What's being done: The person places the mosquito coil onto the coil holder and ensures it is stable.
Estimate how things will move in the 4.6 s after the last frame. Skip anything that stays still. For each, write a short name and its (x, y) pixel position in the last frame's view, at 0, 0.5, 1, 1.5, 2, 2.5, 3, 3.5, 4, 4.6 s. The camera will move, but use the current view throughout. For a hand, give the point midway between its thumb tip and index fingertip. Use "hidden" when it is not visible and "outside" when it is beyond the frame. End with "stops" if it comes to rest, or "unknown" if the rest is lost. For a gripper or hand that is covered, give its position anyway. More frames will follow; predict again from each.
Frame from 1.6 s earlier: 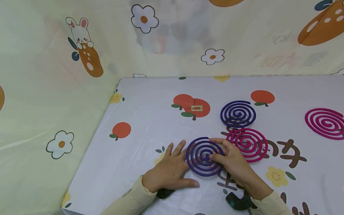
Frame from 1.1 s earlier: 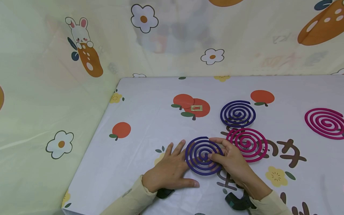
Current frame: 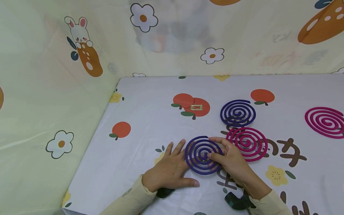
right hand: (213, 145) (213, 145) (213, 145) (212, 145) (212, 145) (213, 146) (213, 145) (213, 145) (212, 145) (214, 152)

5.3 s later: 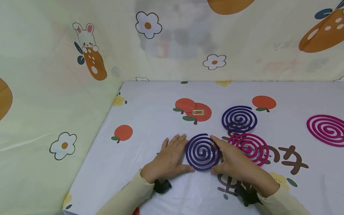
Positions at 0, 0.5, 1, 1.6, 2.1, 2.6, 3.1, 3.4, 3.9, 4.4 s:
purple spiral mosquito coil: (203, 152) (202, 139) (205, 127) (207, 121) (206, 119) stops
left hand: (197, 153) (197, 139) (201, 127) (204, 121) (204, 120) (201, 119) stops
right hand: (213, 152) (213, 137) (216, 127) (218, 122) (219, 120) (219, 120) (219, 120) (217, 121) (216, 124) (217, 130)

